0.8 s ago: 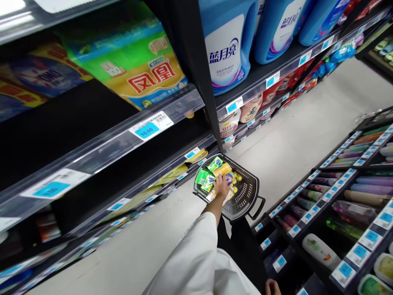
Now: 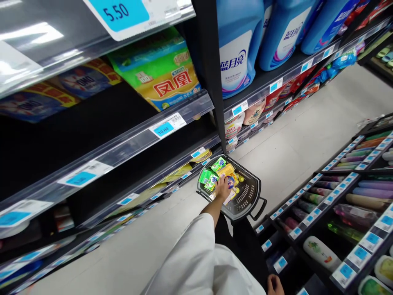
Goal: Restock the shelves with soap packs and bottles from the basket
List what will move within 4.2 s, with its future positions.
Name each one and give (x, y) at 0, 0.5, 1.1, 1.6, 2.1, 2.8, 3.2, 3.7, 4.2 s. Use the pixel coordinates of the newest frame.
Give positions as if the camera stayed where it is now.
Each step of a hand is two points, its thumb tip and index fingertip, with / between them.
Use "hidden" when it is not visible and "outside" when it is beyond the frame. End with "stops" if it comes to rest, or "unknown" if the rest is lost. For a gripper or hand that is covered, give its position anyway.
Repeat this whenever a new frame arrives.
yellow and blue OMO soap pack: (223, 187) (220, 196) (203, 238) (182, 251) (172, 269) outside outside outside outside

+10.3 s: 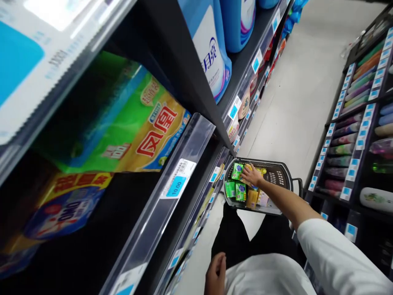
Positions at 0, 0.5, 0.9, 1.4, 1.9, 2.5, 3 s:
yellow and blue OMO soap pack: (252, 179) (251, 185) (282, 240) outside outside outside (164, 288)
left hand: (225, 256)/(225, 254) (233, 245)/(232, 238) (252, 265)/(265, 230) unknown
right hand: (248, 179)/(241, 176) (257, 187)/(248, 183) outside outside unknown

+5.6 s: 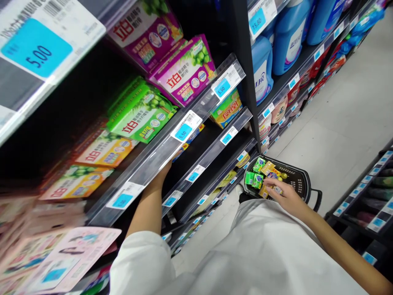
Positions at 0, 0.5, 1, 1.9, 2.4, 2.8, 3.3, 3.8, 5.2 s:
yellow and blue OMO soap pack: hidden (275, 193) (275, 193) (277, 189) (283, 193) (286, 185) (300, 182) (297, 187) (264, 181)
right hand: (267, 188)/(262, 183) (274, 185)/(271, 183) (278, 190)/(281, 191) (275, 188)/(279, 190) (285, 191)/(291, 189) (300, 178)/(287, 178) (291, 179)/(282, 171) (287, 182)/(280, 177) (290, 177)/(282, 191)

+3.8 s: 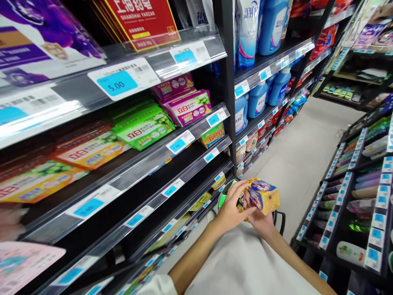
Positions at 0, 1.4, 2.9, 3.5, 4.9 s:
yellow and blue OMO soap pack: (260, 197) (237, 190) (226, 201) (181, 160) (185, 152)
left hand: (252, 208)/(249, 184) (240, 199)/(234, 183) (219, 207)/(222, 187) (185, 166)/(169, 154) (191, 157)/(180, 146)
right hand: (255, 196)/(250, 191) (255, 186)/(251, 200) (228, 208)/(223, 188) (241, 207)/(239, 193) (246, 208)/(243, 199)

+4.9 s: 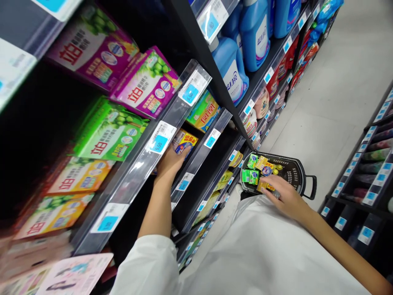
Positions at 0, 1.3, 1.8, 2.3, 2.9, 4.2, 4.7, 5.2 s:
yellow and blue OMO soap pack: hidden (265, 169) (259, 167) (259, 171) (226, 190) hidden (156, 176) (157, 173)
left hand: (190, 147)/(176, 137) (232, 203)/(235, 199) (222, 210)/(226, 208) (235, 202)/(237, 199) (253, 183)/(252, 169) unknown

